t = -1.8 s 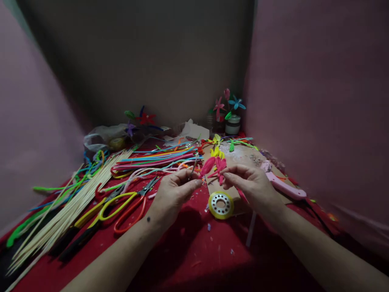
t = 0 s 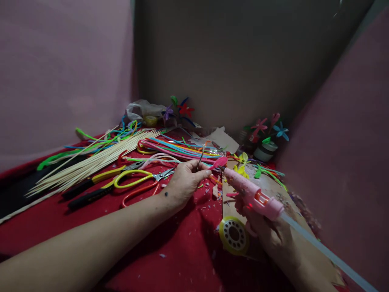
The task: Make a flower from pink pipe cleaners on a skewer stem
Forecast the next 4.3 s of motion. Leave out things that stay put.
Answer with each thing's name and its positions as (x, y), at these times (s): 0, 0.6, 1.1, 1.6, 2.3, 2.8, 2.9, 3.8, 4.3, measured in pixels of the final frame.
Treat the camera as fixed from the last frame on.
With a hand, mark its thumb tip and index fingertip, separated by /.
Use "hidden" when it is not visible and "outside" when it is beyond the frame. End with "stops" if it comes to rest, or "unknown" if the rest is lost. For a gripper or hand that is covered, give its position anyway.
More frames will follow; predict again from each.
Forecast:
pink hot glue gun: (255, 199) (250, 199) (251, 199) (250, 199) (254, 196) (290, 222) (293, 227) (315, 245) (315, 245)
pink pipe cleaner petal: (219, 163) (221, 164) (220, 164) (220, 165) (220, 162) (224, 165) (227, 168) (246, 172) (243, 174)
thin dark skewer stem: (201, 158) (202, 159) (201, 159) (201, 159) (199, 158) (202, 159) (205, 161) (214, 169) (217, 180)
left hand: (214, 172)/(209, 173) (213, 173)/(210, 175) (214, 173)/(210, 175) (213, 173)/(210, 175) (212, 170)/(207, 173) (217, 175)/(209, 174) (219, 177)/(211, 177) (220, 170)/(216, 176) (227, 180)/(225, 190)
right hand: (245, 204)/(236, 177) (239, 205)/(232, 174) (238, 205)/(232, 174) (238, 205)/(231, 175) (253, 211)/(249, 198) (305, 239)/(292, 226) (301, 232)/(292, 223) (236, 179)/(235, 181) (234, 182)/(233, 185)

